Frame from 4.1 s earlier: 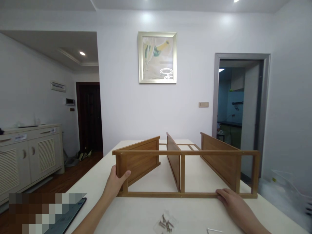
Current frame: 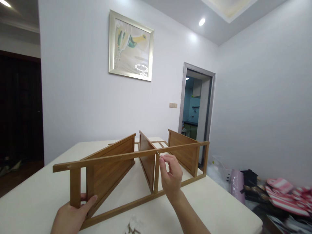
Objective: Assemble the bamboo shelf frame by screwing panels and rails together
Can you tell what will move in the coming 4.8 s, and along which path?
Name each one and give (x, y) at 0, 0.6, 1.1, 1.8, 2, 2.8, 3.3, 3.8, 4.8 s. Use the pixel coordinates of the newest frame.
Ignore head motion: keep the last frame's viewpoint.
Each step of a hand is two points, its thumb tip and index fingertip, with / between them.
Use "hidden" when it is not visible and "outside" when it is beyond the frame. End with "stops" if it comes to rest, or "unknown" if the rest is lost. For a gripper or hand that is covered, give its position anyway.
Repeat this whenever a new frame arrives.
silver hex key: (160, 156) (160, 156) (161, 156) (160, 157) (160, 157) (160, 156) (158, 155) (152, 171) (156, 221)
right hand: (163, 159)/(161, 160) (165, 160)/(164, 155) (165, 161)/(163, 156) (164, 165)/(160, 158) (163, 165)/(161, 158) (161, 159)/(160, 159) (161, 160)/(159, 156) (156, 170)/(152, 168) (158, 222)/(154, 226)

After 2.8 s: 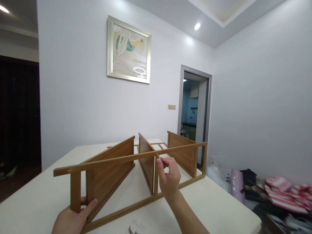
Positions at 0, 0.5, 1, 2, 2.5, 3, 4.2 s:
silver hex key: (159, 157) (157, 156) (152, 173) (156, 224) (158, 220) (156, 221) hidden
left hand: (96, 197)/(89, 201) (97, 197)/(91, 202) (98, 197)/(91, 201) (98, 197)/(91, 201) (99, 195)/(93, 199) (101, 195)/(96, 198) (101, 195)/(96, 198)
right hand: (160, 161)/(160, 161) (161, 161)/(158, 157) (156, 171)/(151, 170) (159, 225)/(155, 228) (159, 220)/(156, 223) (157, 220)/(155, 224) (114, 197)/(111, 193)

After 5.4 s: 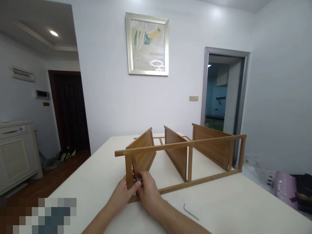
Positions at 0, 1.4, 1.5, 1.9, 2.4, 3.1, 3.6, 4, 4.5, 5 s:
bamboo shelf panel: (143, 156) (133, 160) stops
left hand: (140, 180)/(140, 174) (137, 186)/(136, 177) (137, 186)/(135, 177) (137, 188)/(134, 178) (137, 190)/(133, 180) (135, 189)/(135, 181) (137, 184)/(135, 180) stops
right hand: (141, 184)/(137, 175) (139, 184)/(131, 176) (139, 185)/(131, 176) (139, 186)/(131, 179) (140, 192)/(129, 184) (136, 190)/(130, 185) (136, 191)/(130, 182) (137, 191)/(132, 186) (137, 192)/(131, 182) (136, 192)/(129, 180)

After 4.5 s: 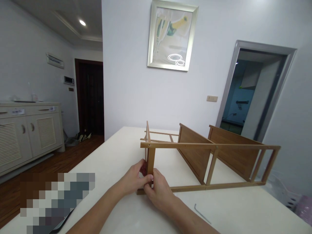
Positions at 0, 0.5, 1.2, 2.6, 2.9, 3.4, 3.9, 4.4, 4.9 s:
left hand: (152, 176)/(150, 170) (152, 176)/(149, 171) (148, 165)/(148, 169) stops
right hand: (149, 182)/(144, 171) (149, 182)/(143, 169) (149, 182)/(147, 163) (150, 183)/(146, 166) (150, 183)/(145, 165) (150, 183)/(145, 166) stops

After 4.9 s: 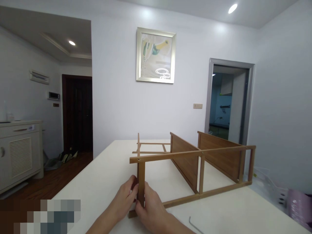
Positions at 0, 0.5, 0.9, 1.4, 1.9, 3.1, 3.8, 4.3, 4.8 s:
bamboo shelf panel: (138, 165) (139, 158) (139, 158) (139, 158) (138, 157) (138, 157) (139, 157) (138, 164) (138, 166)
left hand: (139, 182)/(139, 188) (139, 184)/(138, 183) (140, 186)/(139, 183) (140, 187)/(138, 183) (139, 186)/(138, 180) (138, 184)/(138, 180) (140, 183)/(140, 182) (140, 181)/(139, 186) (139, 181)/(138, 186)

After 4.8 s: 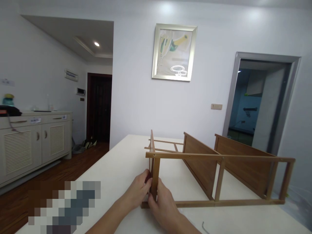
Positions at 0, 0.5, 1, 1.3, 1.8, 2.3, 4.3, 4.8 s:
metal screw: hidden hidden hidden hidden hidden (183, 227) hidden (154, 159)
left hand: (153, 176)/(152, 181) (157, 182)/(153, 182) stops
right hand: (154, 194)/(149, 178) (152, 192)/(148, 180) (152, 193)/(149, 181) (153, 192)/(150, 181) (186, 222)/(182, 222) (192, 230)/(185, 232) unknown

